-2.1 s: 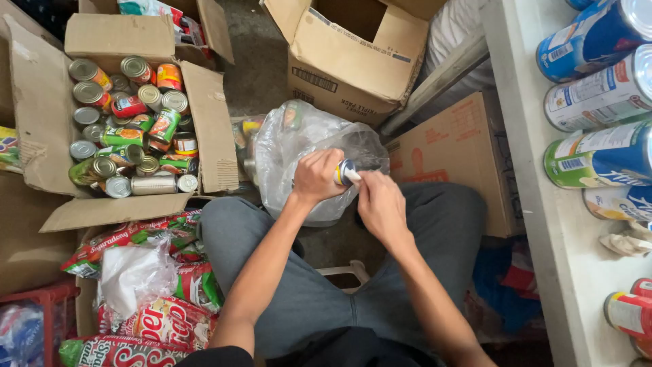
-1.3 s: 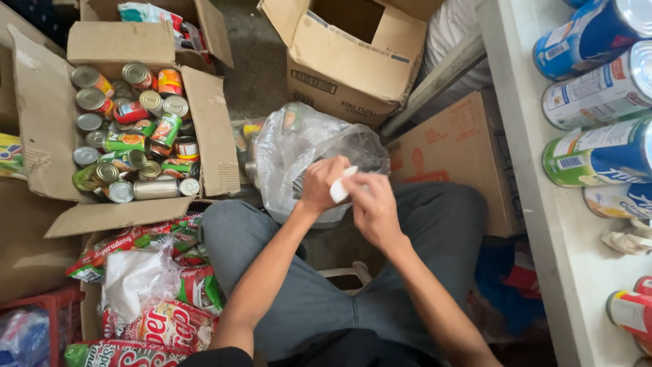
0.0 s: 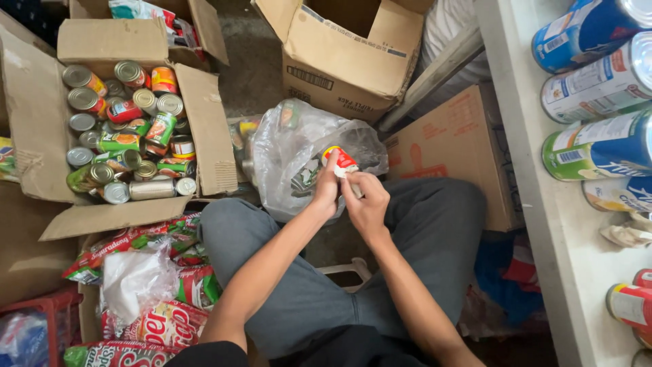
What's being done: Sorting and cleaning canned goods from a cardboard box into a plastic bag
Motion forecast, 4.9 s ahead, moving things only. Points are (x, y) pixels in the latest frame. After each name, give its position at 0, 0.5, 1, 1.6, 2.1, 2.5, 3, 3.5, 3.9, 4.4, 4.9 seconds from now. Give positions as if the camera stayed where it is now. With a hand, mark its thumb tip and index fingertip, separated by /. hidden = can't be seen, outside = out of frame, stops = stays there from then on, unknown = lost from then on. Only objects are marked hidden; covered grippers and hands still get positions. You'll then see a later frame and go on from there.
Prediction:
small red can with yellow band: (339, 162) (339, 163) (335, 166) (332, 161) (331, 163) (335, 160) (349, 160) (355, 158) (360, 168) (363, 170) (390, 156)
crumpled white wipe: (342, 172) (340, 184) (350, 175) (355, 157) (357, 167) (370, 160) (364, 155) (383, 159) (388, 154) (385, 156) (392, 206)
left hand: (335, 148)/(341, 162) (333, 151)/(342, 164) (332, 150)/(337, 167) (324, 145)/(330, 164) (324, 147)/(330, 161) (330, 144)/(329, 152) (361, 160)/(340, 148) (366, 173)/(343, 155) (374, 185)/(357, 161) (372, 185)/(357, 163) (395, 165)/(391, 149)
right hand: (342, 177)/(344, 179) (341, 183)/(343, 183) (351, 167)/(354, 169) (352, 172)/(358, 164) (345, 179)/(350, 185) (370, 172)/(369, 170) (369, 171)/(365, 162) (382, 165)/(375, 161) (375, 165)/(382, 157) (386, 156)/(378, 161) (388, 221)/(397, 219)

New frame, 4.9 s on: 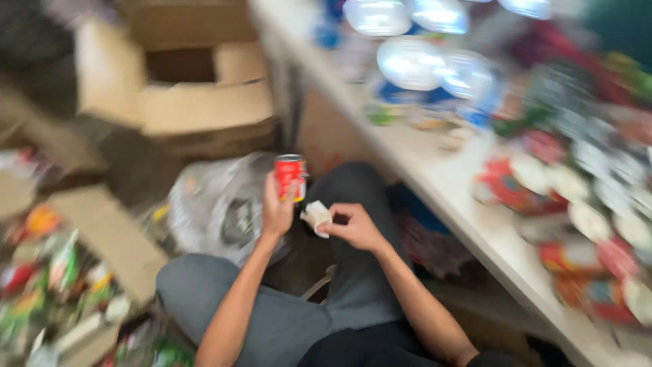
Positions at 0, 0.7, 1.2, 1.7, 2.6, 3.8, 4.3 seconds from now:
small red can with yellow band: (290, 177) (573, 141) outside outside hidden hidden hidden
crumpled white wipe: (317, 217) (366, 215) (377, 208) (385, 208) (371, 184) (327, 195) (331, 201)
left hand: (297, 183)/(290, 171) (579, 168)/(591, 106) outside outside (273, 149)/(268, 157) (257, 207)/(253, 203) (257, 191)/(257, 193)
right hand: (320, 232)/(327, 226) (364, 223)/(371, 224) (373, 216)/(383, 217) (381, 216)/(391, 218) (374, 195)/(377, 180) (333, 201)/(330, 191) (337, 208)/(334, 197)

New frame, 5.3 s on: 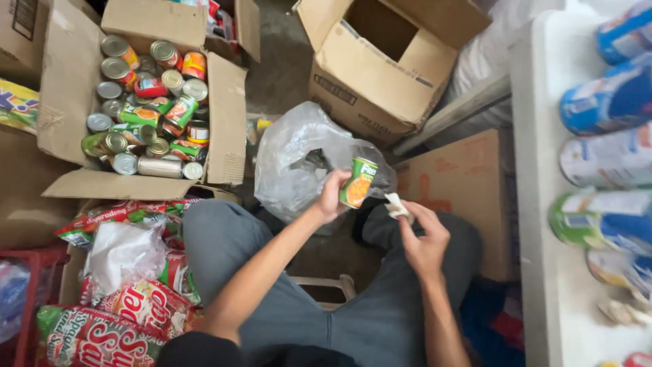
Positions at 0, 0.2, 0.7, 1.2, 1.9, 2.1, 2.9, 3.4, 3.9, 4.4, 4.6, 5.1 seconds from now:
crumpled white wipe: (396, 206) (399, 189) (372, 182) (372, 168) (364, 179) (370, 178) (392, 175) (367, 205) (392, 196) (367, 184) (382, 181) (360, 197)
green and orange Fresca can: (359, 182) (372, 192) (360, 191) (356, 182) (353, 172) (364, 177) (342, 171) (343, 176) (334, 159) (360, 177) stops
left hand: (347, 171)/(360, 178) (378, 198)/(372, 168) (352, 169)/(366, 170) (361, 165)/(368, 160) (364, 173)/(354, 156) (378, 184)/(364, 156) (335, 149)/(358, 150) (359, 165)/(350, 148) (315, 132)/(337, 142) (357, 162)/(364, 170) (372, 174)/(365, 167) (359, 160)/(364, 169)
right hand: (399, 217)/(403, 205) (399, 202)/(407, 190) (361, 211)/(368, 184) (342, 201)/(378, 166) (353, 188)/(360, 169) (395, 168)/(374, 155) (411, 183)/(404, 168) (356, 195)/(358, 197) (394, 196)/(396, 191) (340, 203)/(372, 175) (350, 201)/(385, 178) (338, 213)/(370, 181)

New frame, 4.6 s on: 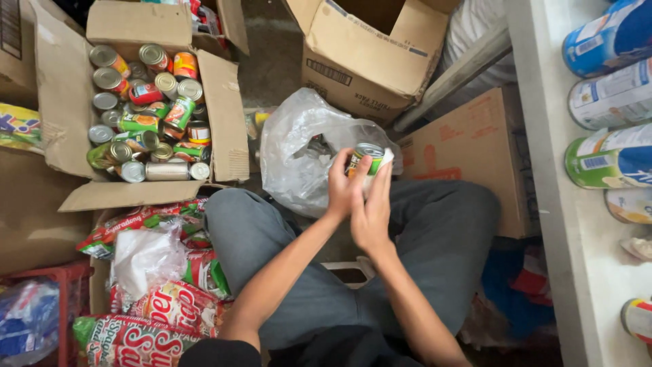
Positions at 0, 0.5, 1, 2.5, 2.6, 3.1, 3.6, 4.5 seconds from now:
crumpled white wipe: (382, 163) (363, 182) (361, 176) (373, 156) (370, 164) (366, 163) (363, 159) (354, 179)
green and orange Fresca can: (366, 162) (361, 162) (360, 164) (363, 182) (363, 178) (359, 179) (358, 167) (356, 163)
left hand: (371, 158)/(363, 152) (356, 145)/(362, 153) (356, 139)/(368, 159) (358, 152)/(371, 167) (356, 151)/(369, 165) (354, 153)/(366, 167) (357, 146)/(363, 150) (344, 141)/(354, 149)
right hand: (353, 187)/(384, 160) (342, 201)/(370, 165) (335, 205)/(363, 162) (349, 202)/(374, 154) (346, 210)/(373, 164) (343, 205)/(370, 160) (339, 192)/(367, 155) (327, 212)/(358, 171)

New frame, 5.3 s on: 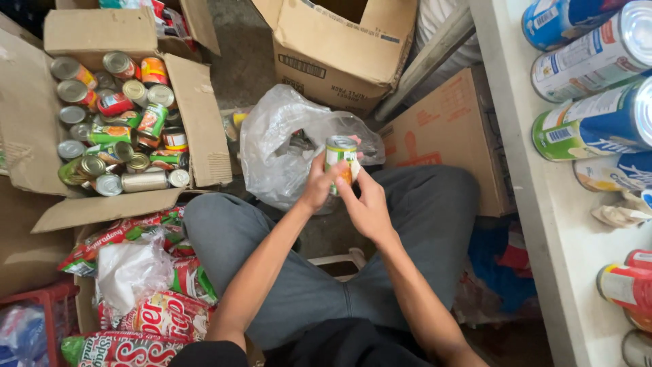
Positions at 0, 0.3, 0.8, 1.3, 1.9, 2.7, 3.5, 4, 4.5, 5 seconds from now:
crumpled white wipe: (354, 168) (359, 183) (385, 171) (372, 167) (360, 173) (362, 195) (393, 182) (377, 196) (395, 181) (375, 185)
green and orange Fresca can: (340, 163) (339, 163) (354, 180) (350, 180) (343, 173) (347, 179) (361, 184) (359, 185) (358, 181) (357, 177)
left hand: (352, 157)/(356, 145) (364, 178)/(357, 146) (368, 185)/(361, 162) (365, 183)/(361, 162) (357, 181)/(356, 158) (351, 184)/(355, 163) (370, 193)/(370, 168) (360, 188)/(366, 166) (366, 185)/(365, 163) (356, 175)/(362, 159)
right hand: (337, 184)/(340, 168) (342, 185)/(345, 174) (387, 179)/(377, 158) (364, 181)/(368, 173) (360, 191)/(355, 188) (364, 195)/(362, 192) (398, 176)/(395, 171) (373, 193)/(377, 192) (398, 180)/(398, 174) (384, 181)/(381, 178)

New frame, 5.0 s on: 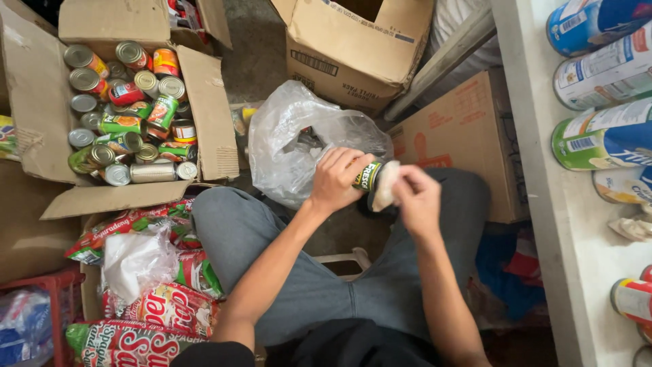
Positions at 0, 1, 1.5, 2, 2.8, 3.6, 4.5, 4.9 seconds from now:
crumpled white wipe: (385, 185) (401, 170) (365, 164) (356, 170) (356, 159) (345, 162) (363, 177) (367, 167)
green and orange Fresca can: (367, 175) (358, 167) (344, 159) (335, 157) (331, 155) (326, 153) (340, 158) (354, 160)
left hand: (366, 174)/(373, 158) (378, 185)/(363, 163) (327, 140)/(356, 155) (322, 143)/(336, 151) (322, 138)/(333, 147) (313, 138)/(326, 144) (329, 139)/(346, 147) (336, 144)/(358, 144)
right hand: (394, 181)/(391, 178) (417, 162)/(415, 163) (362, 171)/(366, 168) (347, 180)/(346, 181) (350, 170)/(350, 169) (334, 178)/(337, 179) (368, 184)/(368, 179) (364, 181)/(371, 173)

